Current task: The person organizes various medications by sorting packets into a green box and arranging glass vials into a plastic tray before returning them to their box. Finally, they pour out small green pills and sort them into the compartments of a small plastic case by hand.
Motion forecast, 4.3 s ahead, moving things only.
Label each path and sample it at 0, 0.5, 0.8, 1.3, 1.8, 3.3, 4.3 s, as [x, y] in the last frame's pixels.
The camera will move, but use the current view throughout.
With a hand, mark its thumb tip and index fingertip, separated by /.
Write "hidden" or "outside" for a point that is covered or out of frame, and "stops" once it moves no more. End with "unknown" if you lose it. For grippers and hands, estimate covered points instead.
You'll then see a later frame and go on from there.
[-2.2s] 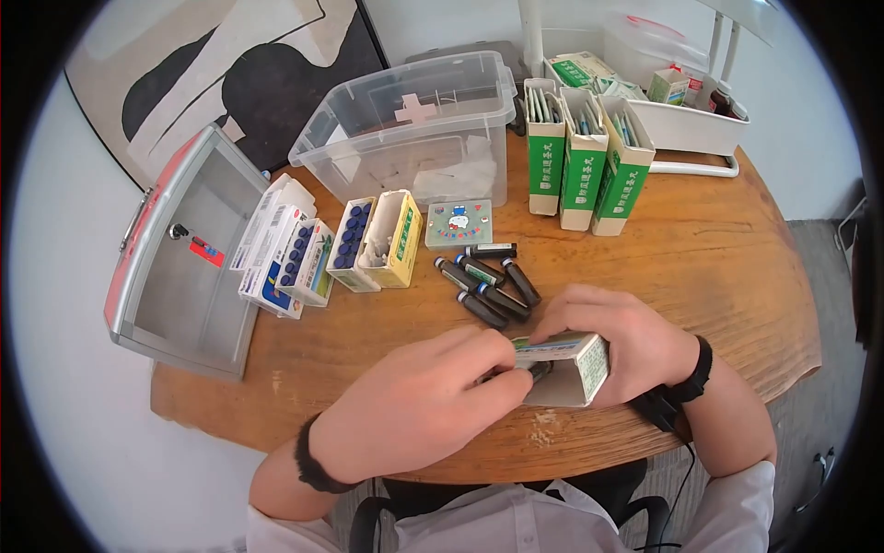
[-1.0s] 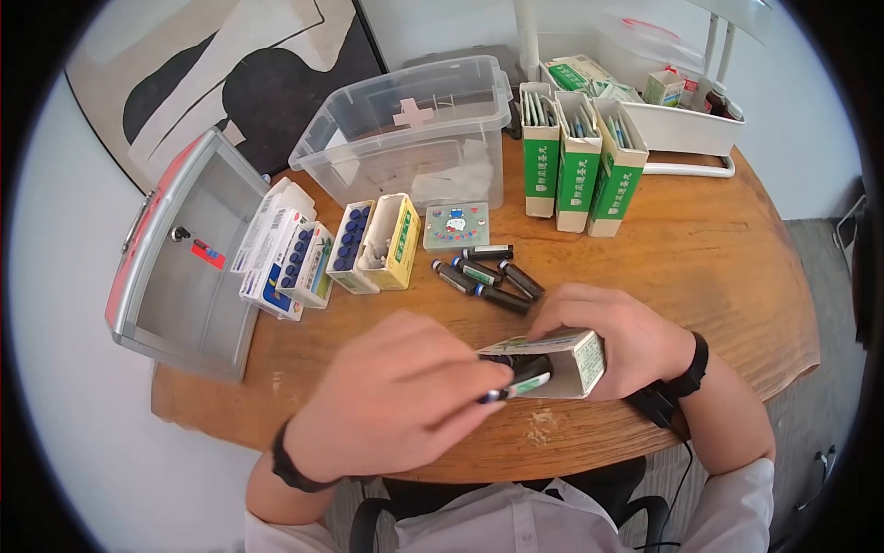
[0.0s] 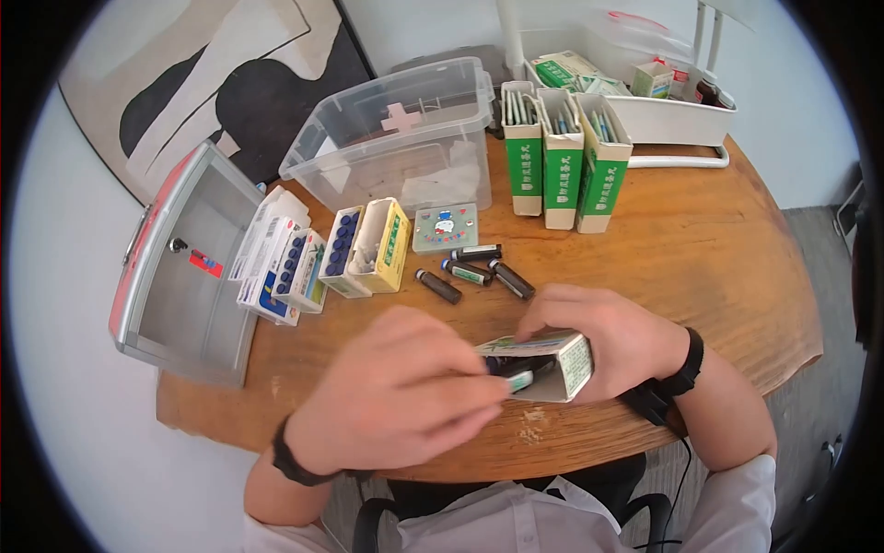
white and green vial carton: [541, 368] [528, 371] [527, 366] [557, 365] [528, 376] [568, 361] [572, 363]
brown vial with blue cap: [515, 383] [509, 377] [507, 365] [509, 374] [511, 382] hidden hidden
brown vial with blue cap: [438, 286] [444, 290] [439, 319] [535, 379] hidden hidden hidden
brown vial with blue cap: [477, 253] [477, 253] [477, 253] [477, 253] [477, 253] [477, 253] [569, 360]
left hand: [482, 404]/[504, 385] [425, 302]/[440, 280] [430, 328]/[434, 309] [513, 417]/[532, 398] [450, 302]/[458, 276] [511, 383]/[552, 359] [525, 386]/[550, 369]

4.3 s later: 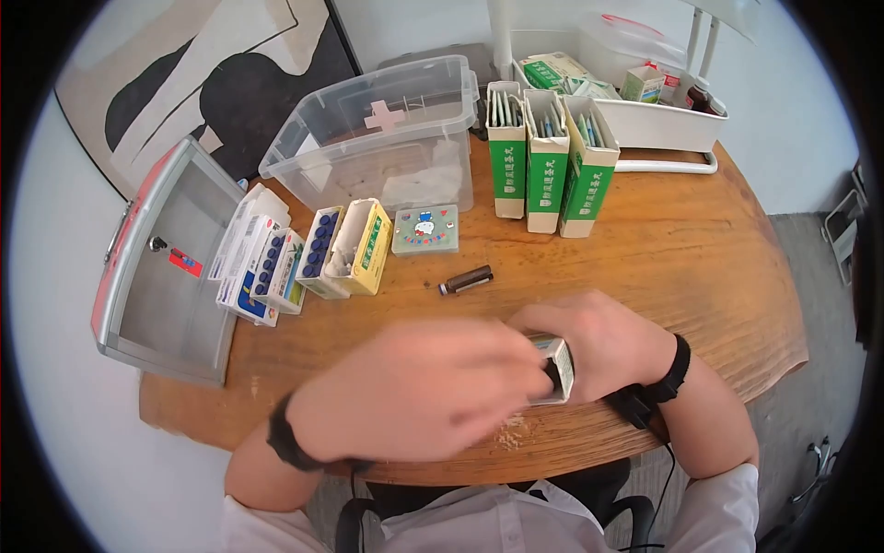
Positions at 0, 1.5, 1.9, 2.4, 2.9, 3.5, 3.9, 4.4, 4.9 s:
white and green vial carton: [552, 371] [543, 379] [419, 390] [257, 337] [259, 319] [260, 318] [252, 320] [233, 327] [250, 289]
yellow medicine carton: [359, 246] [359, 246] [359, 246] [359, 246] [359, 246] [359, 246] [359, 246] [354, 253] [348, 260]
left hand: [503, 396]/[529, 379] [525, 387]/[553, 350] [428, 408]/[415, 375] [286, 353]/[264, 350] [285, 334]/[259, 337] [290, 322]/[261, 317] [287, 321]/[261, 321] [287, 325]/[261, 327] [300, 346]/[273, 333]
right hand: [536, 392]/[517, 339] [532, 390]/[514, 337] [524, 391]/[498, 321] [524, 386]/[498, 322] [524, 384]/[498, 327] [525, 384]/[502, 330] [478, 386]/[455, 337] [319, 271]/[321, 259] [329, 284]/[325, 254]

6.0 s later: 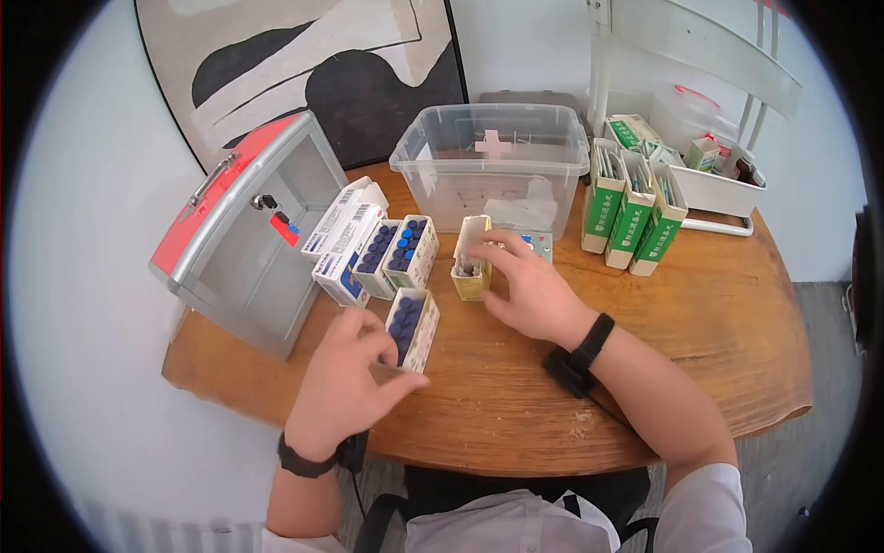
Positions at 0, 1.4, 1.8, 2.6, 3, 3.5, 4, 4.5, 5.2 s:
white and green vial carton: [412, 329] [551, 331] [541, 293] [610, 329] [612, 324] [611, 353] [607, 353] [611, 356] [612, 349]
brown vial with blue cap: hidden hidden hidden [528, 341] [517, 343] [583, 353] [578, 361] [583, 361] [588, 359]
brown vial with blue cap: hidden hidden hidden hidden hidden [508, 304] [493, 328] [589, 343] [590, 341]
left hand: [414, 375]/[385, 366] [530, 376]/[524, 304] [529, 330]/[524, 287] [517, 358]/[532, 330] [506, 352]/[512, 332] [567, 377]/[580, 363] [487, 334]/[495, 318] [565, 376]/[578, 355] [527, 343]/[535, 329]
right hand: [486, 296]/[473, 253] [558, 279]/[562, 321] [582, 250]/[550, 293] [633, 303]/[620, 300] [633, 344]/[619, 294] [617, 376]/[608, 328] [617, 372]/[609, 329] [611, 375]/[604, 328] [628, 369]/[617, 328]

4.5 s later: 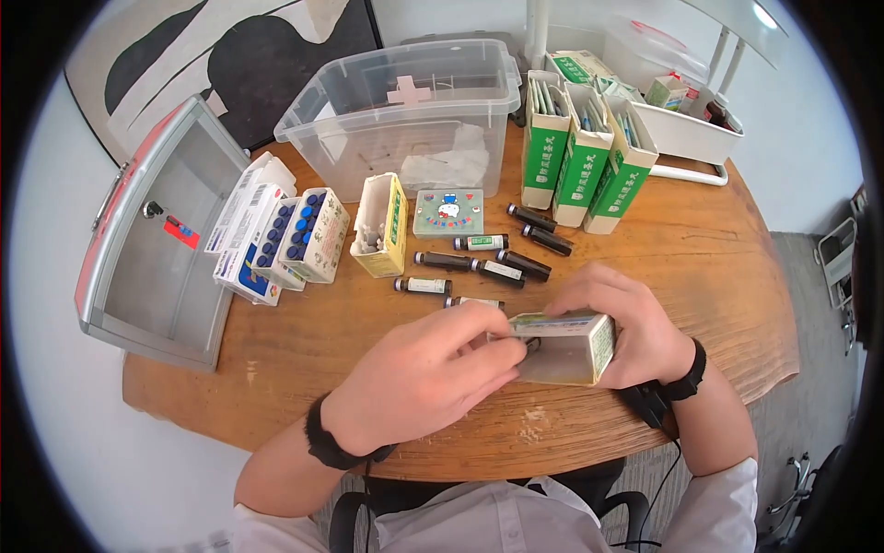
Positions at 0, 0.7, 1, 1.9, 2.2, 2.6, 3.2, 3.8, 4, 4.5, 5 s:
white and green vial carton: [564, 348] [565, 337] [565, 340] [558, 349] [576, 347] [574, 344] [565, 344] [580, 350] [568, 358] [566, 351] [589, 345]
brown vial with blue cap: [474, 303] [488, 316] [490, 335] [546, 353] hidden hidden hidden hidden hidden hidden hidden
brown vial with blue cap: [423, 286] [423, 286] [423, 286] [447, 323] [549, 353] [550, 348] [550, 348] hidden hidden hidden hidden
brown vial with blue cap: [443, 260] [443, 260] [443, 260] [443, 260] [443, 260] [443, 260] [445, 266] [565, 356] hidden hidden hidden
brown vial with blue cap: [499, 271] [499, 271] [499, 271] [499, 271] [499, 271] [499, 271] [499, 271] [499, 271] [499, 271] [470, 302] [556, 340]
left hand: [503, 379]/[515, 357] [457, 333]/[464, 315] [440, 354]/[449, 332] [435, 336]/[435, 313] [518, 373]/[535, 348] [503, 365]/[529, 345] [422, 283]/[433, 265] [523, 383]/[556, 376] [485, 309]/[508, 290] [458, 319]/[468, 293] [542, 362]/[577, 333]
right hand: [566, 370]/[552, 314] [588, 361]/[571, 311] [585, 359]/[566, 310] [583, 370]/[564, 318] [583, 368]/[565, 319] [584, 366]/[564, 317] [589, 369]/[572, 317] [586, 380]/[569, 319] [588, 391]/[568, 326] [590, 382]/[571, 320] [591, 371]/[574, 313]

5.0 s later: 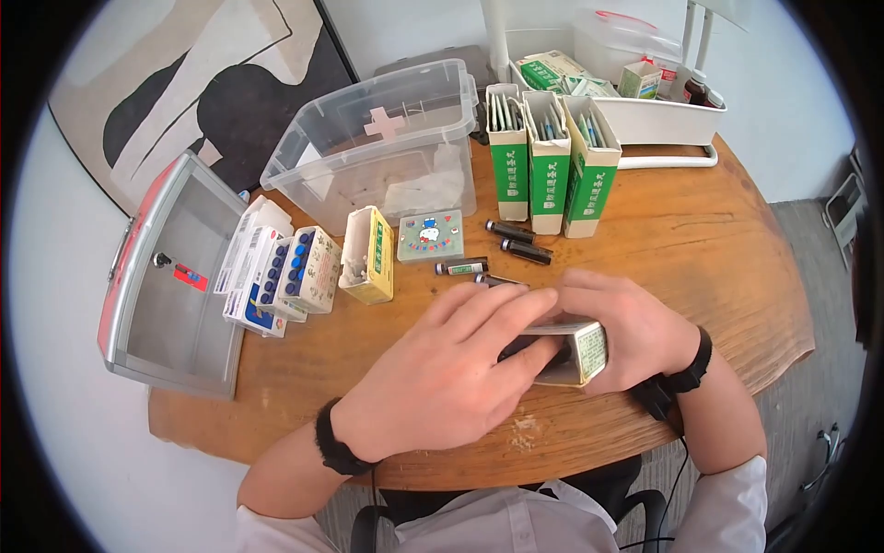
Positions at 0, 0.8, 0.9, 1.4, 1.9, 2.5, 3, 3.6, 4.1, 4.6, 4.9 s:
white and green vial carton: [566, 353] [546, 346] [548, 344] [572, 353] [555, 346] [564, 341] [554, 338] [583, 335] [555, 342] [555, 340] [581, 336]
brown vial with blue cap: [461, 267] [450, 285] [450, 295] [567, 353] hidden hidden hidden hidden hidden hidden hidden
brown vial with blue cap: [525, 250] [525, 250] [525, 250] [525, 250] [525, 250] [525, 250] [532, 254] [580, 322] hidden hidden hidden
brown vial with blue cap: [510, 231] [510, 231] [510, 231] [510, 231] [510, 231] [510, 231] [510, 231] [510, 231] [507, 250] [504, 271] [573, 329]
left hand: [515, 374]/[544, 345] [438, 304]/[441, 284] [436, 308]/[439, 290] [518, 368]/[553, 350] [474, 320]/[491, 284] [524, 309]/[547, 290] [518, 274]/[531, 247] [545, 342]/[574, 319] [525, 264]/[547, 243] [501, 283]/[506, 260] [552, 346]/[581, 313]

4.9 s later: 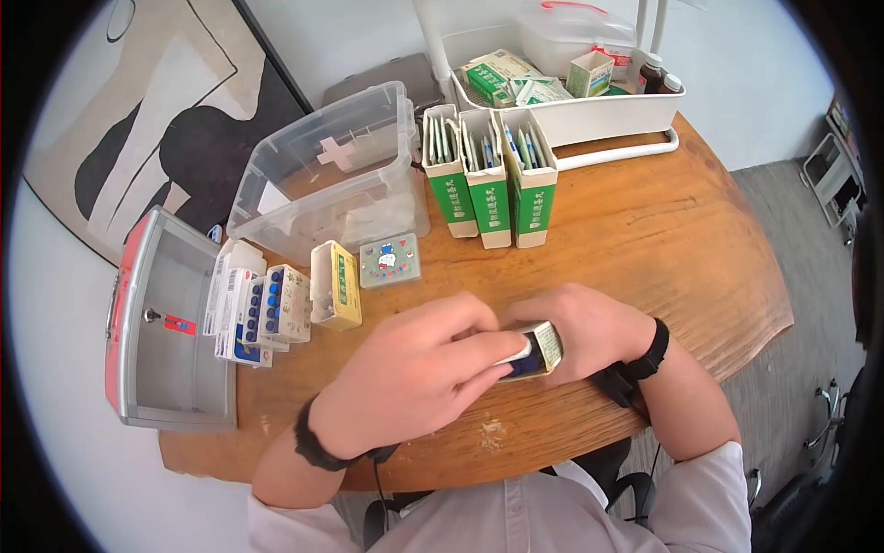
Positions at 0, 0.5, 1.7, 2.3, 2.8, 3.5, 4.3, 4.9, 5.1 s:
white and green vial carton: [529, 351] [533, 347] [300, 363] [300, 297] stops
yellow medicine carton: [336, 285] [336, 285] [336, 285] [336, 285] [337, 286] [451, 396] [475, 378] [513, 333] [507, 342]
small brown ampoule: hidden hidden hidden hidden hidden hidden [379, 374] [427, 372] [400, 364]
left hand: [494, 370]/[514, 342] [504, 363]/[532, 342] [308, 395]/[283, 387] [338, 384]/[329, 380] [331, 346]/[319, 347] [398, 444]/[369, 386] [421, 431]/[410, 395] [435, 385]/[431, 361] [409, 377]/[400, 362]
right hand: [538, 377]/[502, 334] [532, 375]/[506, 331] [522, 367]/[496, 322] [523, 362]/[501, 323] [523, 361]/[503, 324] [450, 418]/[422, 345] [449, 349]/[451, 310] [521, 353]/[484, 292] [523, 352]/[489, 314]

